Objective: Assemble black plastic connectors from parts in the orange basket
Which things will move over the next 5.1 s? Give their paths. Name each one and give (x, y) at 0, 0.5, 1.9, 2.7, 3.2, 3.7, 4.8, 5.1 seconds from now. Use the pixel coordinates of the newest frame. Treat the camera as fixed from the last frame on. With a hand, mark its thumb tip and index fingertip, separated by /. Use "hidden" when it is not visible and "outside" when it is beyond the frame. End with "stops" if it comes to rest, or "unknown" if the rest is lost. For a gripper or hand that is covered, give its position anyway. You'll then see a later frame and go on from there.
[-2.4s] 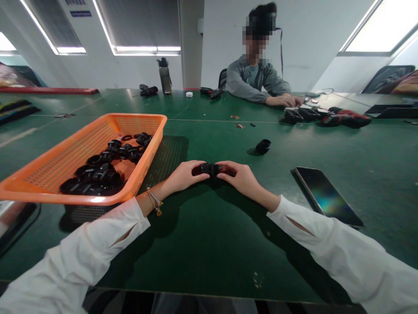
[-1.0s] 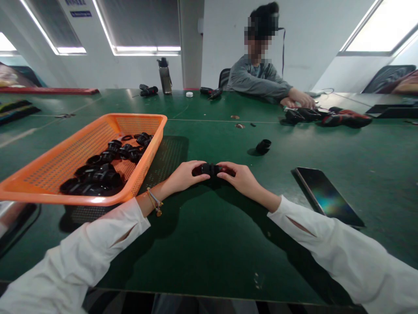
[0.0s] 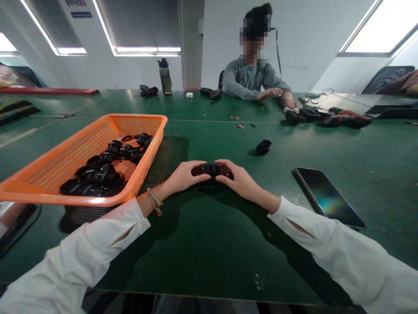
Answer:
left hand: (210, 177)/(209, 169) (211, 177)/(208, 174) (211, 175)/(207, 176) (212, 179)/(207, 178) (212, 180)/(211, 169) (212, 176)/(210, 173) stops

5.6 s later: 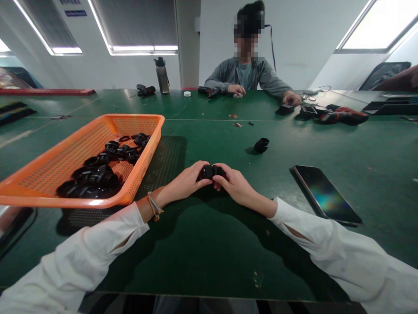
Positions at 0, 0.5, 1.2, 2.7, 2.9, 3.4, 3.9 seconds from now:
left hand: (212, 181)/(211, 172) (210, 184)/(211, 172) (211, 172)/(211, 168) (213, 179)/(209, 166) stops

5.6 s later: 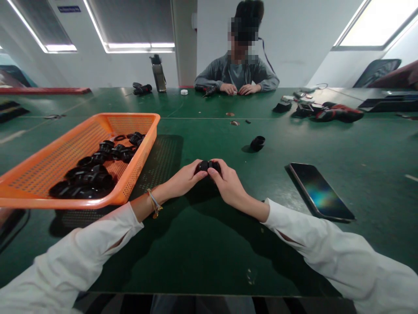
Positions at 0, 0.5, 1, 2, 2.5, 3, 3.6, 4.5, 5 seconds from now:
left hand: (207, 171)/(204, 172) (206, 177)/(205, 167) (205, 169)/(200, 173) (197, 153)/(201, 162) (196, 148)/(206, 167) (197, 152)/(202, 162) (197, 150)/(202, 168) (192, 150)/(196, 170) (191, 151)/(196, 166)
right hand: (209, 168)/(207, 165) (207, 166)/(205, 168) (205, 175)/(204, 161) (209, 151)/(205, 162) (212, 150)/(206, 151) (214, 153)/(207, 158) (212, 154)/(206, 155) (197, 170)/(197, 158) (200, 166)/(199, 158)

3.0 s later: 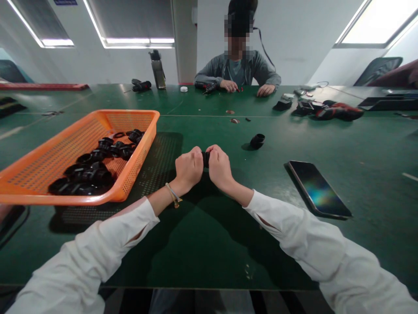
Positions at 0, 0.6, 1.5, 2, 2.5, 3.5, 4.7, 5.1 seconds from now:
left hand: (196, 149)/(201, 160) (196, 147)/(202, 165) (192, 148)/(195, 167) (191, 149)/(196, 163) (204, 154)/(203, 163) (206, 175)/(202, 160) (206, 160)/(200, 164) (207, 160)/(201, 167)
right hand: (214, 150)/(206, 156) (211, 151)/(205, 153) (196, 168)/(196, 155) (200, 163)/(199, 155) (204, 167)/(202, 154) (202, 165)/(200, 159) (206, 164)/(203, 156) (206, 162)/(203, 157)

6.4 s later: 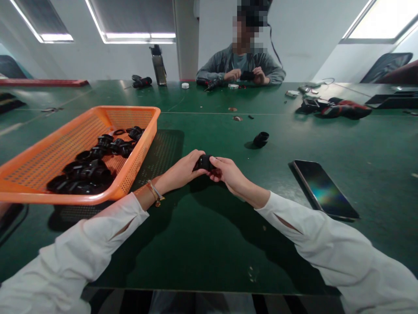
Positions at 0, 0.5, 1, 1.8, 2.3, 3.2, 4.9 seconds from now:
black plastic elbow connector: (206, 163) (206, 160) (206, 159) (205, 158) (209, 158) (219, 155) (254, 139)
left hand: (206, 170)/(206, 161) (205, 163)/(204, 161) (206, 163)/(205, 163) (207, 166)/(205, 157) (204, 165)/(201, 151) (203, 164)/(202, 148) unknown
right hand: (205, 156)/(208, 166) (205, 168)/(203, 155) (207, 164)/(203, 156) (207, 164)/(202, 155) (205, 169)/(203, 154) (214, 163)/(215, 150) (247, 140)/(254, 129)

